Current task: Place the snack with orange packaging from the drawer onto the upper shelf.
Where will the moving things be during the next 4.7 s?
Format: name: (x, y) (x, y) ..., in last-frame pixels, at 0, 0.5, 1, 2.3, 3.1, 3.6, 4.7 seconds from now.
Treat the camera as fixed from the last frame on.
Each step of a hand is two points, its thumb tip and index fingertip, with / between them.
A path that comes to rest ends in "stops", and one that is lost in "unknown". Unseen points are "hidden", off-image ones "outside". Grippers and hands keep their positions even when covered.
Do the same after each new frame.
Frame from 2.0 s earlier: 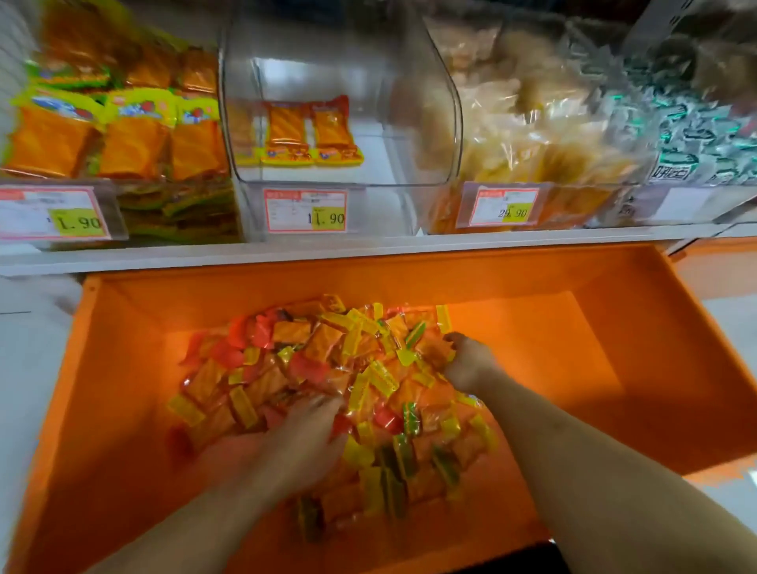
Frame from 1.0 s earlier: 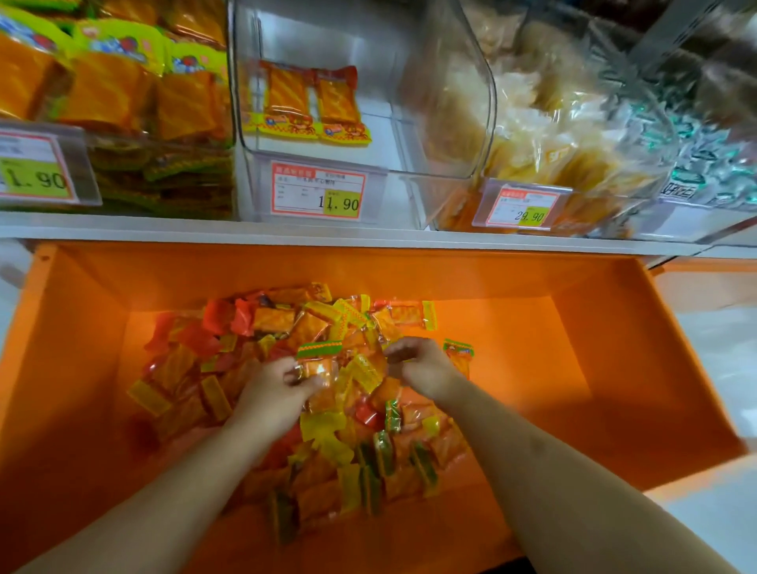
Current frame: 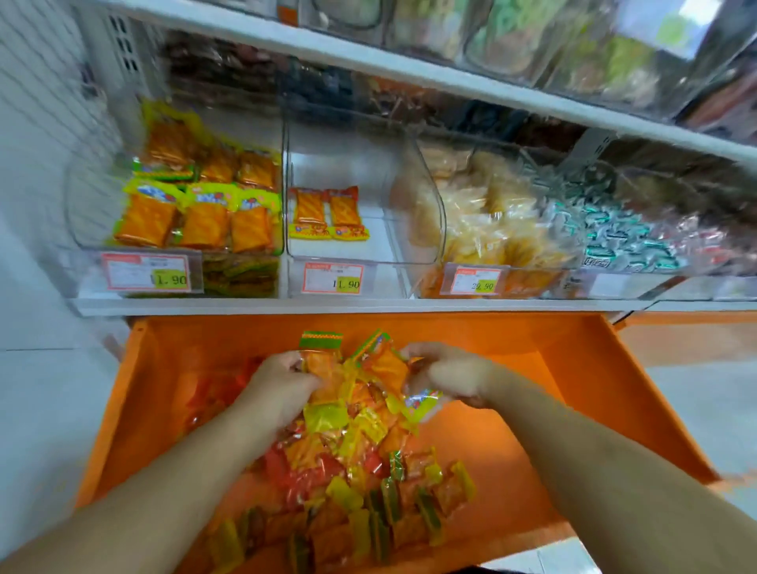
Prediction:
orange snack packet with yellow and green ends: (392, 374) (337, 401) (318, 331) (294, 306) (289, 303) (285, 296) (258, 150)
orange snack packet with yellow and green ends: (323, 379) (283, 360) (290, 338) (255, 292) (225, 306) (247, 283) hidden
left hand: (330, 387)/(332, 381) (280, 336)/(297, 344) (288, 286)/(320, 287) (283, 329)/(310, 288) (259, 363)/(277, 322) (276, 309)/(287, 265) (257, 147)/(238, 147)
right hand: (410, 394)/(398, 380) (376, 364)/(376, 336) (345, 281)/(347, 264) (303, 318)/(343, 324) (315, 306)/(320, 304) (297, 277)/(312, 278) (297, 241)/(278, 166)

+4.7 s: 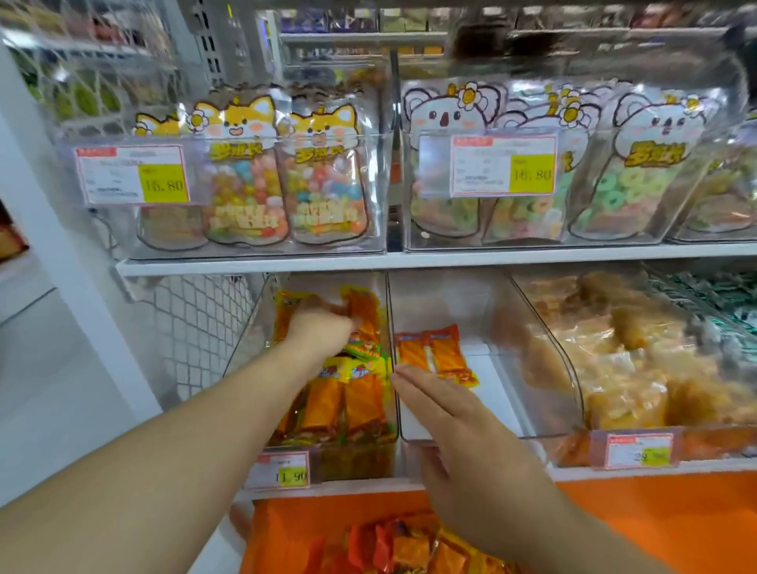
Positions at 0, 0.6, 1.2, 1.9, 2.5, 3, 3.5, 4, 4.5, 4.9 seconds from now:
orange snack packet with yellow and green ends: hidden hidden hidden hidden hidden outside outside outside (499, 491) (411, 554)
orange snack packet with yellow and green ends: hidden hidden hidden hidden hidden outside outside (443, 539) (407, 514) (370, 506)
left hand: (363, 317)/(345, 317) (359, 318)/(344, 324) (359, 391)/(360, 356) outside outside outside outside (441, 571)/(434, 541) (402, 521)/(411, 516) (387, 512)/(401, 499)
right hand: (414, 435)/(390, 359) (418, 444)/(388, 359) (433, 476)/(407, 408) outside outside outside (553, 560)/outside (485, 511)/(512, 535) (539, 467)/(519, 451) outside

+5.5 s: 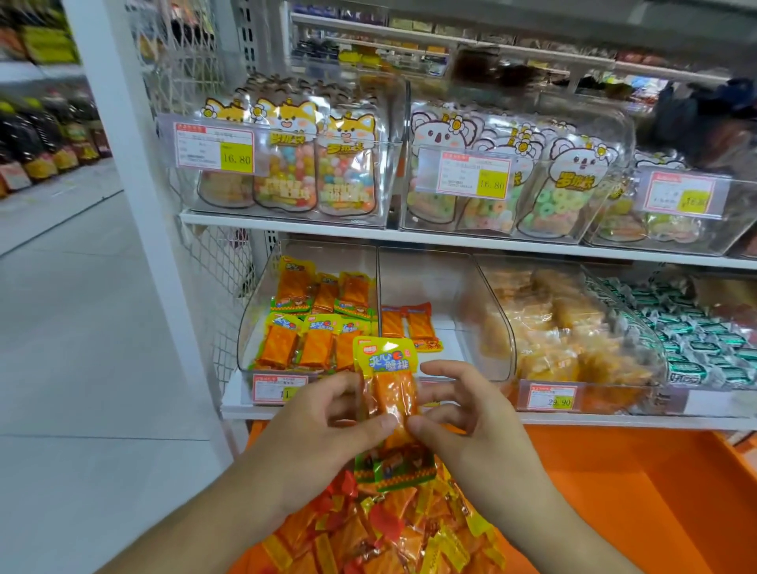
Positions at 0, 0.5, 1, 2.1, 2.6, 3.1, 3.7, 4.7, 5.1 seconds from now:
orange snack packet with yellow and green ends: (394, 408) (360, 376) (318, 279) (326, 290) stops
orange snack packet with yellow and green ends: hidden hidden hidden hidden hidden hidden outside (479, 530) (464, 470)
orange snack packet with yellow and green ends: hidden hidden hidden hidden hidden hidden hidden (410, 555) (388, 460)
left hand: (394, 417)/(394, 392) (356, 375)/(358, 367) (321, 284)/(303, 282) (312, 320)/(325, 275) (319, 309)/(325, 266) (373, 370)/(381, 346) outside (416, 566)/(406, 531) (410, 440)/(399, 416)
right hand: (408, 422)/(421, 372) (368, 392)/(382, 345) (370, 367)/(357, 308) (379, 370)/(364, 309) (379, 371)/(362, 313) (436, 424)/(425, 384) outside/(504, 567) (470, 529)/(491, 518) (458, 463)/(500, 477)

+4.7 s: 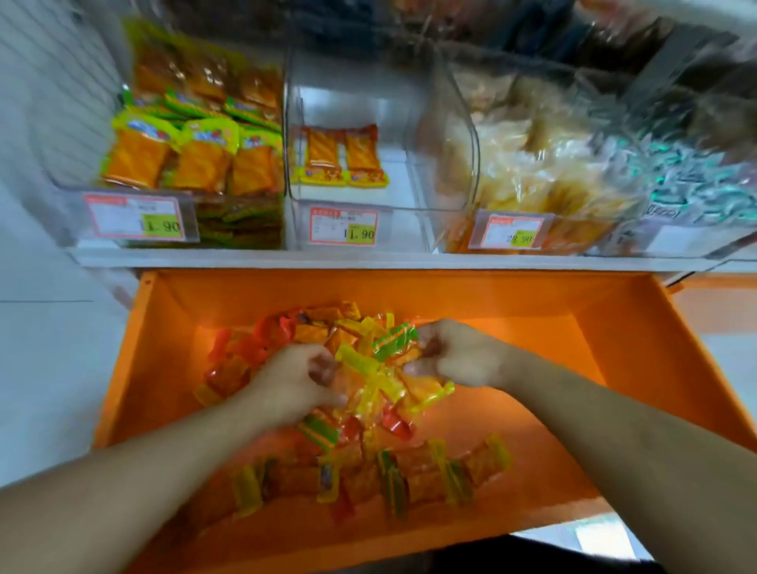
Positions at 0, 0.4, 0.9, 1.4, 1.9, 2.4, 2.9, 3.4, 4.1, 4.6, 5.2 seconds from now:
orange snack packet with yellow and green ends: (414, 370) (384, 305) (281, 246) (320, 259) (293, 273) (290, 296) (277, 240) (294, 268) (241, 138) (249, 144) (248, 144)
orange snack packet with yellow and green ends: (341, 396) (280, 299) (224, 224) (268, 278) (241, 311) (222, 342) hidden hidden hidden hidden hidden
left hand: (346, 405)/(337, 375) (310, 270)/(299, 241) (245, 205)/(231, 155) (297, 283)/(291, 214) (290, 293)/(304, 229) (303, 277)/(315, 304) (294, 242)/(263, 182) (296, 285)/(278, 171) (245, 134)/(199, 104) (251, 166)/(224, 169) (247, 165)/(228, 125)
right hand: (404, 370)/(427, 359) (378, 297)/(435, 310) (293, 265)/(314, 252) (322, 245)/(353, 172) (326, 280)/(323, 206) (339, 294)/(347, 234) (296, 229)/(300, 193) (321, 201)/(336, 223) (282, 179)/(279, 99) (280, 185)/(277, 106) (316, 195)/(318, 121)

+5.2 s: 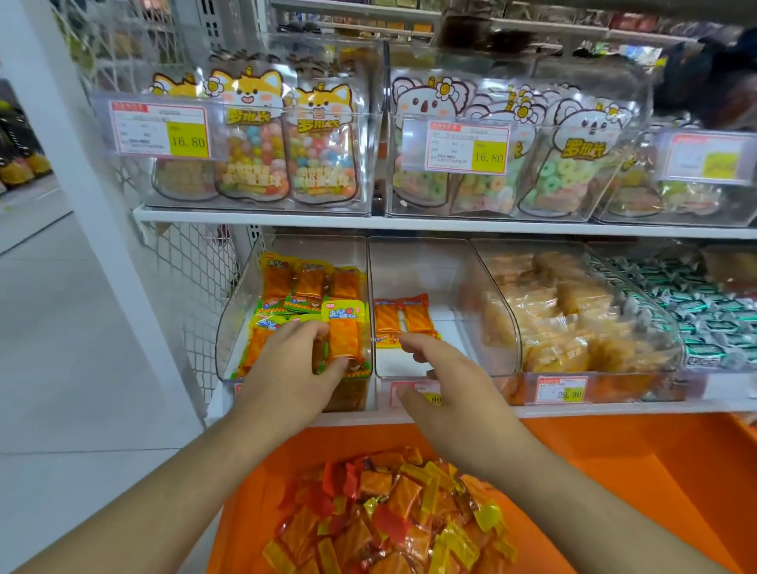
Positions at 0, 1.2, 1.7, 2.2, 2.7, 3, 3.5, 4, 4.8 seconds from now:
orange snack packet with yellow and green ends: hidden outside outside (485, 485) (417, 466) (400, 419) (403, 404) (406, 397) (301, 332)
orange snack packet with yellow and green ends: hidden outside outside (435, 491) (375, 452) (358, 461) (375, 464) (376, 390) hidden
left hand: (346, 355)/(332, 327) outside outside (437, 468)/(435, 466) (398, 447)/(393, 458) (399, 400)/(397, 409) (387, 452)/(382, 392) (400, 446)/(366, 377) (218, 337)/(218, 290)
right hand: (401, 383)/(400, 329) outside outside (491, 480)/(504, 476) (414, 448)/(422, 424) (407, 467)/(404, 419) (442, 411)/(421, 364) (411, 414)/(411, 393) (296, 331)/(313, 317)

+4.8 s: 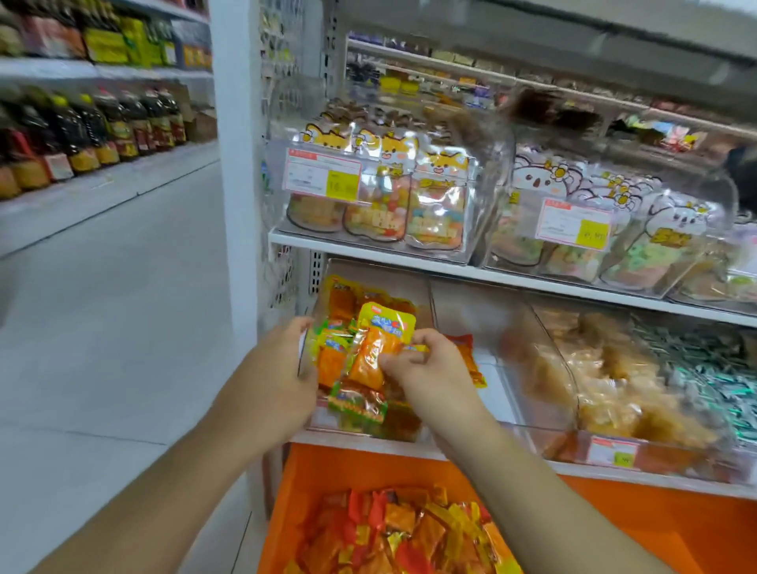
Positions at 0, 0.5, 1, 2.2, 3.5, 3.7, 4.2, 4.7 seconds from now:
orange snack packet with yellow and green ends: (371, 359) (335, 355) (333, 354) stops
orange snack packet with yellow and green ends: hidden hidden hidden outside (512, 538) (502, 509) (475, 465) (424, 401)
orange snack packet with yellow and green ends: hidden hidden hidden outside (497, 559) outside (492, 474) hidden
left hand: (322, 356)/(325, 313) (307, 370)/(326, 328) (320, 373)/(330, 328) outside (411, 530)/(431, 528) (499, 541)/(481, 498) (467, 486)/(466, 453) (418, 409)/(402, 386)
right hand: (382, 360)/(399, 349) (337, 353)/(349, 349) (331, 366)/(350, 349) outside (554, 509)/(529, 489) (542, 495)/(503, 465) (483, 464)/(494, 437) (440, 394)/(442, 367)

